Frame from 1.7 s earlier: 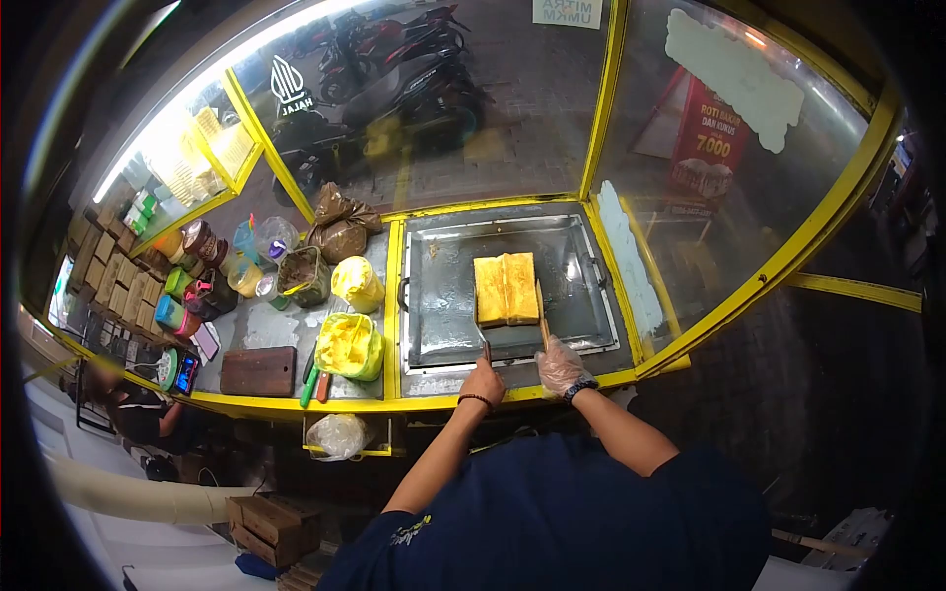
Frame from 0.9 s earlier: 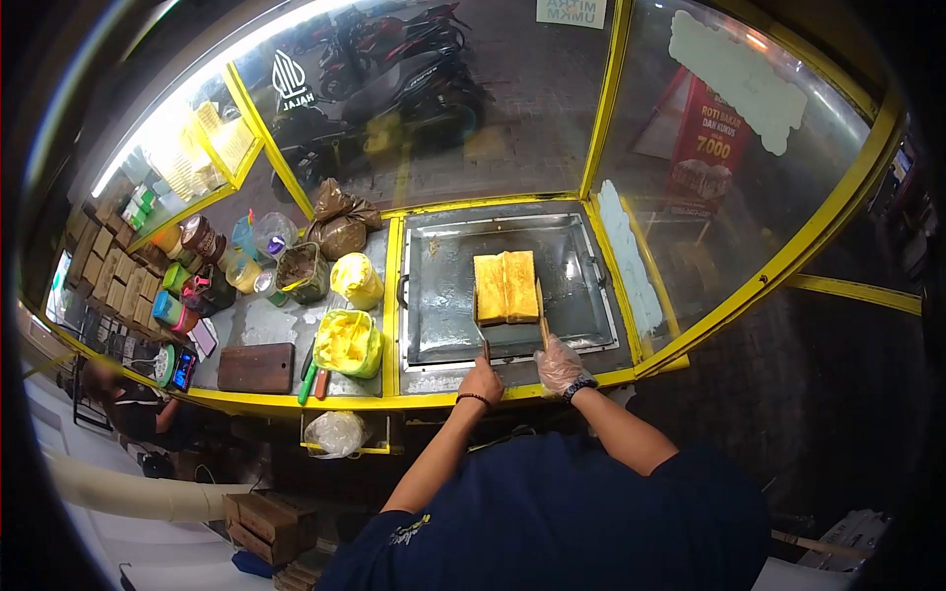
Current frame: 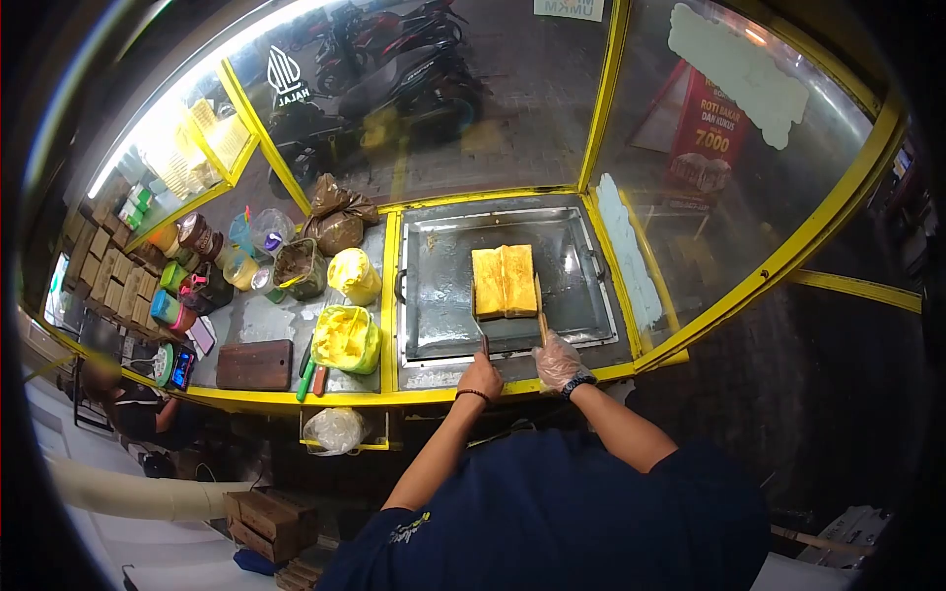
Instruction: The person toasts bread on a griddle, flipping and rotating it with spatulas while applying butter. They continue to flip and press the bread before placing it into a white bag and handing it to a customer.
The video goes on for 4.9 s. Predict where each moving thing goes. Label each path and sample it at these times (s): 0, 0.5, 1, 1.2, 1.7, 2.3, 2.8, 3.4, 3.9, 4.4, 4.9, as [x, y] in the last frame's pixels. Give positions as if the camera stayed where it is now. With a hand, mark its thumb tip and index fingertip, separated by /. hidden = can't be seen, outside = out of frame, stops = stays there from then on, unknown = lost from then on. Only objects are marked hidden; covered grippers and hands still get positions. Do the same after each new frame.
yellow toasted bread loaf: [504, 281] [503, 281] [501, 278] [492, 281] [490, 279] [502, 280] [497, 283] [489, 274] [487, 272] [484, 243] [494, 250]
square spatula with dark wooden handle: [480, 329] [473, 326] [476, 352] [501, 356] [437, 301] [469, 330] [470, 320] [448, 316] [468, 298] [451, 240] [458, 246]
rounded spatula with light wooden handle: [541, 312] [546, 304] [523, 250] [478, 241] [560, 277] [544, 286] [534, 301] [558, 312] [492, 312] [485, 256] [507, 262]
left hand: [492, 369]/[480, 356] [483, 367]/[473, 361] [479, 386]/[472, 384] [489, 391]/[485, 393] [436, 331]/[433, 330] [473, 365]/[465, 363] [478, 354]/[469, 352] [450, 350]/[442, 348] [451, 326]/[454, 319] [429, 256]/[438, 251] [440, 262]/[443, 255]
right hand: [538, 349]/[549, 343] [545, 335]/[557, 332] [528, 263]/[529, 263] [502, 247]/[503, 247] [568, 297]/[573, 302] [553, 312]/[557, 306] [533, 337]/[543, 328] [560, 333]/[557, 338] [493, 333]/[490, 338] [500, 253]/[496, 259] [515, 259]/[509, 262]

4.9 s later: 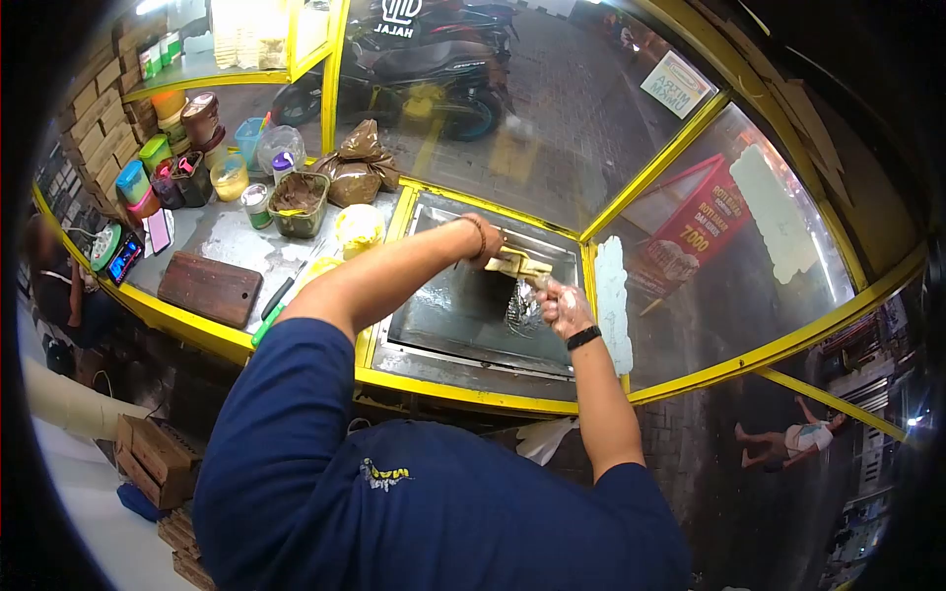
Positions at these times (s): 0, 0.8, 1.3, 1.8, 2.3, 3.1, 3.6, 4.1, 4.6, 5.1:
yellow toasted bread loaf: [517, 266] [501, 283] stops
square spatula with dark wooden handle: [497, 251] [449, 309] [462, 323] [461, 321] [458, 317] [458, 318] [456, 320] [457, 323] [457, 322] [451, 318]
rounded spatula with light wooden handle: [538, 284] [534, 320] [508, 317] [506, 317] [515, 284] [509, 277] [501, 305] [519, 309] [508, 298] [534, 288]
left hand: [476, 259]/[477, 253] [448, 340]/[440, 341] [464, 358]/[453, 356] [463, 355]/[451, 354] [459, 349]/[448, 348] [455, 350]/[445, 348] [453, 352]/[442, 353] [455, 355]/[446, 355] [456, 354]/[445, 354] [447, 347]/[437, 348]
right hand: [548, 284]/[539, 284] [536, 342]/[535, 351] [506, 333]/[515, 339] [506, 336]/[515, 340] [512, 299]/[518, 307] [507, 290]/[515, 297] [501, 320]/[511, 329] [512, 325]/[520, 334] [506, 314]/[515, 322] [530, 305]/[539, 309]

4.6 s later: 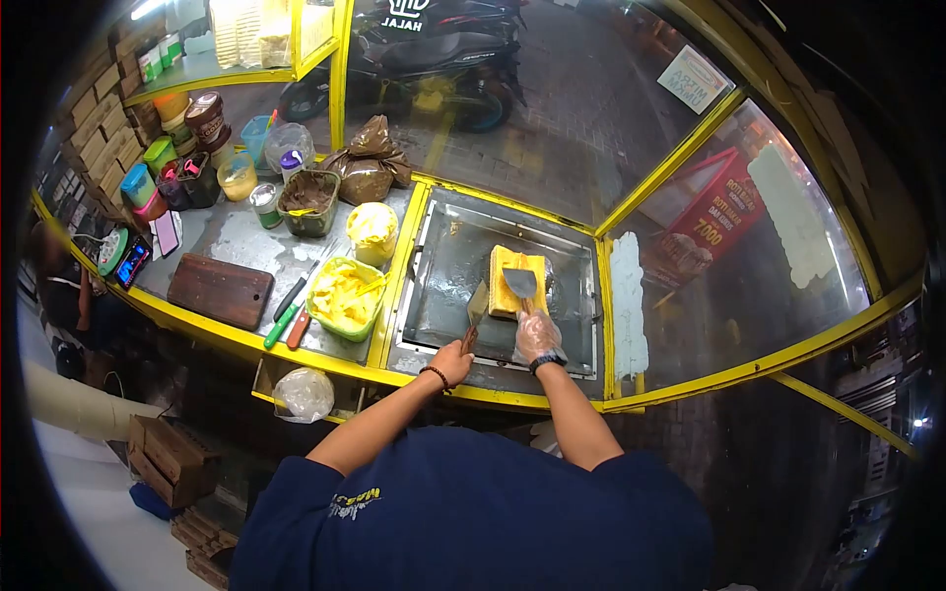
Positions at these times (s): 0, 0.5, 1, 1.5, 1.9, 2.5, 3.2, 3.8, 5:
square spatula with dark wooden handle: [473, 322] [467, 317] [500, 258] [467, 307] [467, 307] [473, 320] [474, 319] [472, 313] [456, 312]
rounded spatula with light wooden handle: [525, 297] [551, 286] [524, 343] [579, 316] [555, 339] [597, 313] [561, 255] [536, 228] [561, 319]
left hand: [472, 354]/[461, 355] [463, 348]/[453, 349] [502, 273]/[498, 274] [466, 334]/[463, 344] [464, 339]/[454, 338] [469, 358]/[459, 359] [475, 360]/[463, 360] [470, 355]/[460, 356] [453, 351]/[444, 349]
right hand: [523, 314]/[531, 321] [546, 304]/[555, 307] [520, 367]/[527, 367] [578, 337]/[584, 339] [568, 353]/[571, 357] [601, 310]/[617, 313] [582, 250]/[593, 250] [543, 225]/[559, 214] [572, 330]/[571, 328]

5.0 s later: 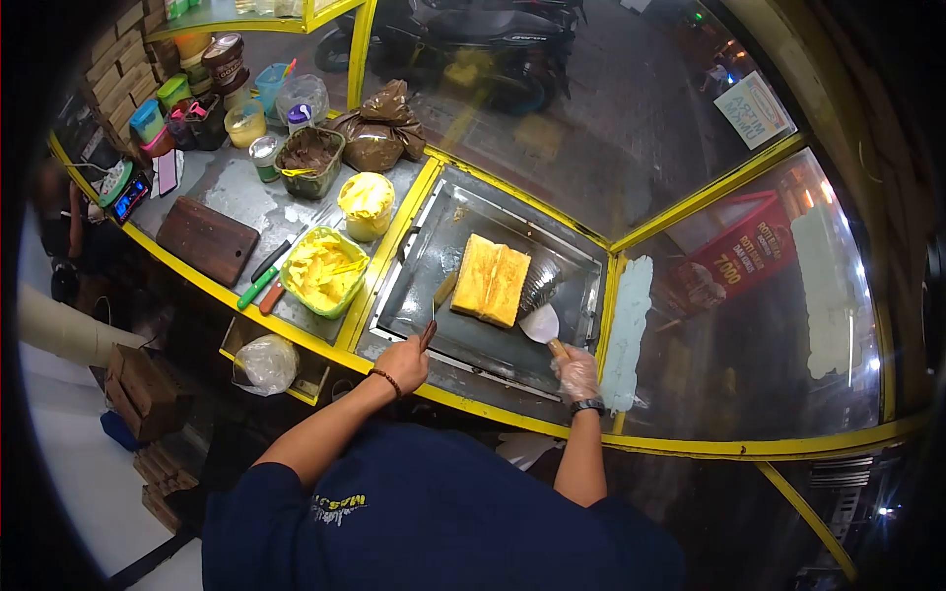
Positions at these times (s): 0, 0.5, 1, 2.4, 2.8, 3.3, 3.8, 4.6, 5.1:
yellow toasted bread loaf: [491, 281] [496, 281] [504, 293] [494, 270] [492, 284] [520, 302] [526, 289] [518, 262] [499, 266]
square spatula with dark wooden handle: [436, 310] [449, 333] [433, 282] [438, 304] [448, 296] [470, 289] [466, 282] stops
rounded spatula with light wooden handle: [550, 338] [530, 269] [568, 329] [544, 291] [520, 353] [529, 359] [538, 339] [567, 298] [535, 313]
left hand: [424, 353]/[415, 347] [436, 378]/[434, 363] [423, 317]/[415, 314] [430, 336]/[420, 336] [426, 316]/[424, 310] [439, 303]/[441, 299] [436, 303]/[436, 295] [461, 312]/[455, 308] [459, 308]/[453, 301]
right hand: [559, 353]/[559, 349] [533, 287]/[536, 288] [570, 346]/[567, 343] [551, 321]/[551, 320] [537, 374]/[534, 379] [542, 378]/[540, 387] [545, 364]/[535, 371] [575, 323]/[572, 315] [549, 340]/[544, 331]

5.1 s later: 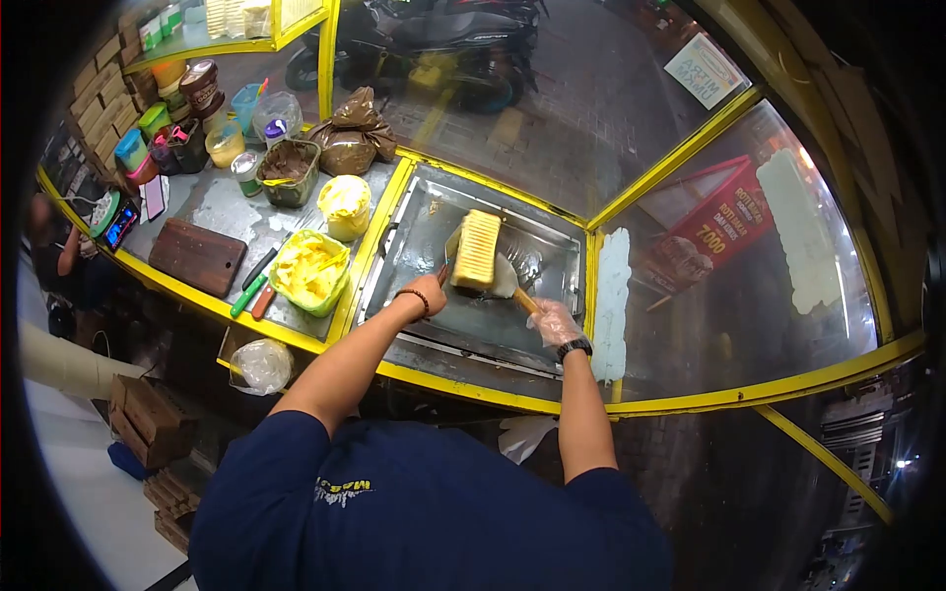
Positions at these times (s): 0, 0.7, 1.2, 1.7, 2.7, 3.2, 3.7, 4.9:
yellow toasted bread loaf: [476, 250] [504, 283] [494, 260] [493, 262] [488, 264] [496, 262] [504, 275] [480, 260]
square spatula with dark wooden handle: [448, 263] [454, 285] [432, 280] [447, 294] [437, 283] [443, 293] [473, 305] [435, 300]
rounded spatula with light wooden handle: [516, 291] [517, 330] [529, 319] [522, 301] [515, 232] [537, 267] [513, 309] [531, 280]
left hand: [441, 292]/[435, 287] [435, 312]/[428, 307] [428, 318]/[415, 314] [440, 336]/[433, 325] [432, 323]/[421, 321] [443, 331]/[432, 331] [463, 342]/[454, 335] [428, 333]/[418, 334]
right hand: [532, 316]/[526, 308] [512, 349]/[519, 359] [525, 342]/[530, 346] [510, 331]/[521, 323] [540, 219]/[550, 220] [555, 287]/[562, 286] [500, 341]/[513, 331] [545, 301]/[544, 294]

